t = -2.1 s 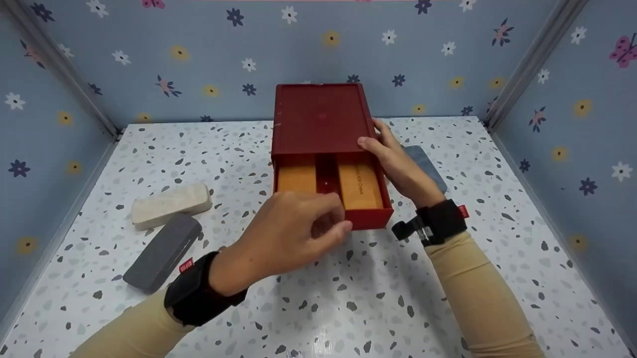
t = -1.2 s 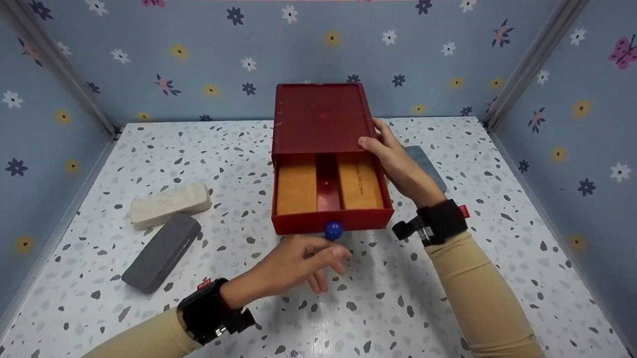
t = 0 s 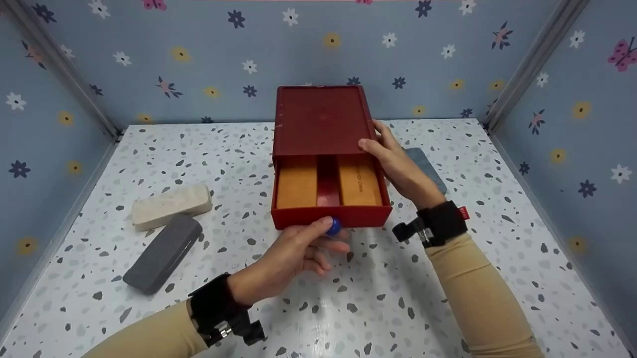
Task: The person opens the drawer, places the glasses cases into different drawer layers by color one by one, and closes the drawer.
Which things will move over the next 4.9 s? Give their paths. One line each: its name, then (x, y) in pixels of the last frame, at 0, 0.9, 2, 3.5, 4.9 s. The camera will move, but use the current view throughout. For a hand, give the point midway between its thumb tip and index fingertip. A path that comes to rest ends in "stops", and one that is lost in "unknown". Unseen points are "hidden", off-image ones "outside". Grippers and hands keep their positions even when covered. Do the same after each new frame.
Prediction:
red upper drawer with blue knob: (331, 201) (330, 188) (326, 169) stops
left hand: (332, 223) (328, 204) (326, 178) (323, 185) (324, 195)
right hand: (356, 125) (355, 125) (356, 125) (356, 140) (353, 150)

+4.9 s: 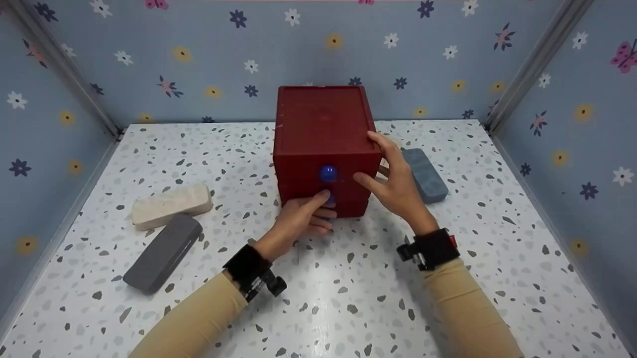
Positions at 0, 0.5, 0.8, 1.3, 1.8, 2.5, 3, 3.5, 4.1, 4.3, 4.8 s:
red lower drawer with blue knob: (326, 201) (326, 201) (326, 201) (327, 200) (328, 202) (328, 209) (328, 215) (329, 221) (330, 226) stops
left hand: (325, 195) (325, 194) (325, 195) (326, 200) (326, 209) (328, 225) (329, 238) (331, 249) (333, 259) (333, 261) (330, 266)

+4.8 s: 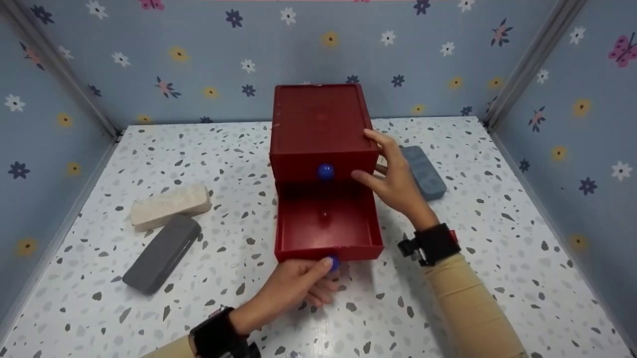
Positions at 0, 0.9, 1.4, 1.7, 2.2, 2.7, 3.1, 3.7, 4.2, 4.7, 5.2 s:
cream white glasses case: (170, 207) (170, 207) (170, 207) (170, 207) (170, 207) (173, 204) (175, 203) (176, 200) (172, 191) (183, 191) hidden
left hand: (328, 265) (273, 185) (244, 161) (221, 166) (183, 185) (164, 202) (166, 200) (165, 197) (163, 189) (179, 187) (195, 200)

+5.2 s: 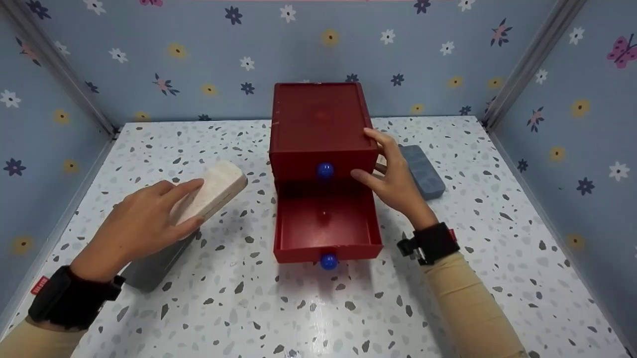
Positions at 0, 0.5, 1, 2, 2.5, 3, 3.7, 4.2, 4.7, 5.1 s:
cream white glasses case: (205, 199) (238, 211) (288, 217) (330, 208) (337, 208) (338, 209) (344, 212) (354, 213) stops
left hand: (194, 198) (225, 211) (275, 215) (320, 207) (331, 209) (334, 209) (333, 207) (339, 220) (332, 174) (288, 138)

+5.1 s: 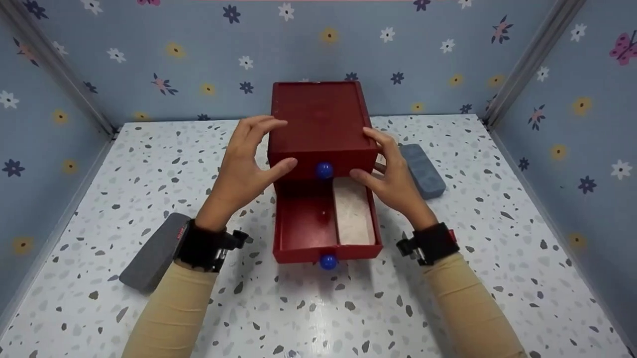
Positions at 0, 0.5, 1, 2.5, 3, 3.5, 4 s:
white glasses case with lettering: hidden hidden hidden (387, 150) (387, 150) (385, 157) (386, 172)
right hand: (351, 148) (351, 147) (352, 148) (369, 157) (368, 160) (371, 166) (376, 177)

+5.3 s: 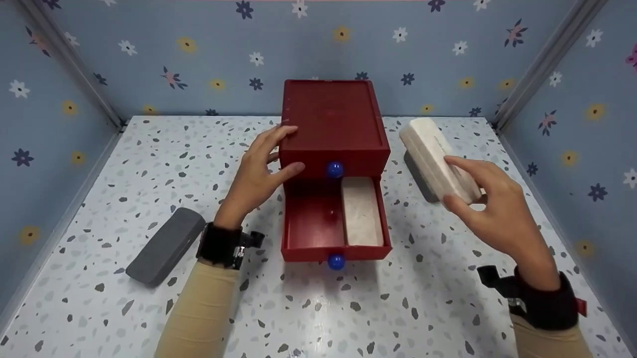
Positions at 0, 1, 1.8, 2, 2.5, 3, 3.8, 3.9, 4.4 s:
white glasses case with lettering: (439, 162) (385, 201) (346, 213) (341, 212) (331, 205) (325, 204) (318, 207) (317, 207) (314, 210)
right hand: (439, 173) (391, 216) (351, 223) (345, 219) (333, 211) (325, 207) (312, 210) (311, 212) (305, 217)

